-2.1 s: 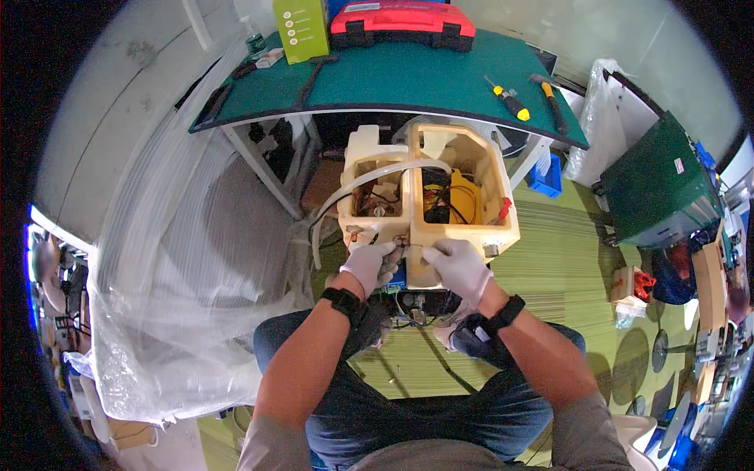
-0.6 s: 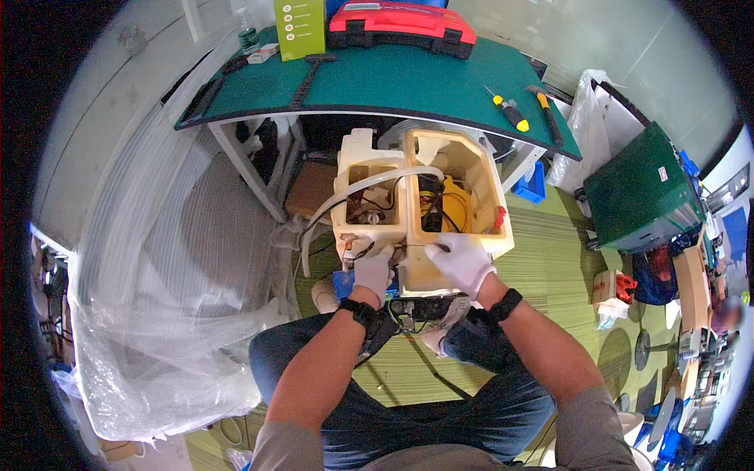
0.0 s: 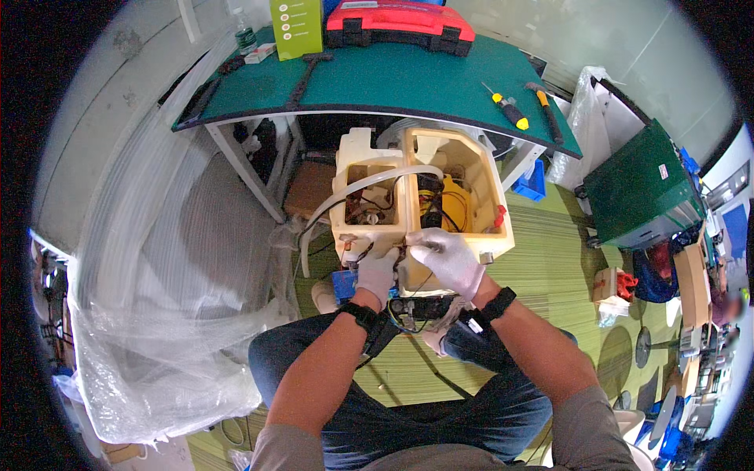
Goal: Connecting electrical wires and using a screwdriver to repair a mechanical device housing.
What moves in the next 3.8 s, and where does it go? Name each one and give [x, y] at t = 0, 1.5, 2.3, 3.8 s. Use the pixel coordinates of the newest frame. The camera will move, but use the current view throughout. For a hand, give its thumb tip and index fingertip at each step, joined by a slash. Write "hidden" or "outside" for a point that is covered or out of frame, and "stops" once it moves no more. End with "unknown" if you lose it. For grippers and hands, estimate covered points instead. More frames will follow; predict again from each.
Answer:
thin red and black electrical wires: [403, 245] [403, 267] [400, 276] [499, 387]
left hand: [398, 262]/[402, 248] [398, 254]/[398, 249] [395, 252]/[390, 250] [432, 376]/[425, 360]
right hand: [414, 247]/[412, 246] [407, 277]/[410, 291] [400, 289]/[402, 300] [592, 427]/[582, 436]

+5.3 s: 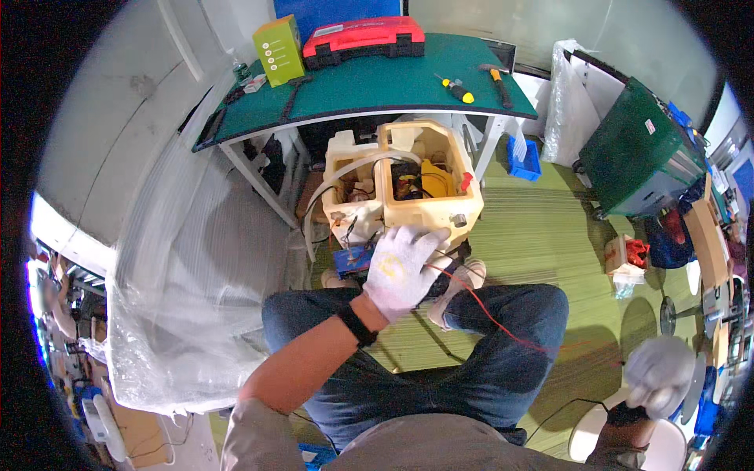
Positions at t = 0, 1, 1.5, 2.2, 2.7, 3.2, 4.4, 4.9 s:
thin red and black electrical wires: [469, 292] [439, 343] [404, 333] [360, 261] [365, 265] [378, 267] [358, 252] [366, 242]
left hand: [443, 263]/[444, 248] [437, 328]/[425, 320] [486, 401]/[461, 390] [318, 175]/[324, 193] [336, 197]/[342, 215] [341, 208]/[349, 223] [328, 215]/[343, 225] [337, 235]/[354, 256]
right hand: [650, 431]/[640, 408] [617, 249]/[608, 252] [431, 269]/[422, 243] [392, 303]/[400, 306] [388, 304]/[389, 297] [408, 290]/[408, 293] [386, 276]/[386, 288] [382, 259]/[377, 269]

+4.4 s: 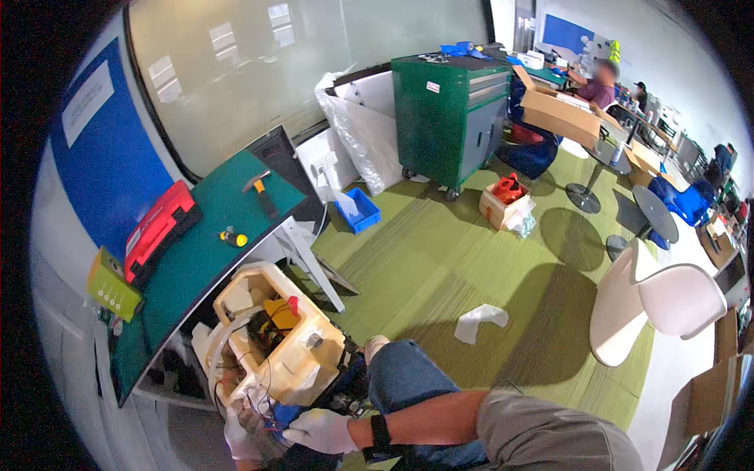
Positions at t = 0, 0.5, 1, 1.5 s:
thin red and black electrical wires: [266, 422] [260, 416] [279, 424] [289, 440]
left hand: [231, 405]/[247, 404] [240, 424]/[266, 427] [288, 426]/[298, 419] [292, 417]/[306, 412]
right hand: [288, 434]/[301, 437] [273, 426]/[283, 430] [293, 438]/[303, 441] [306, 463]/[317, 458]

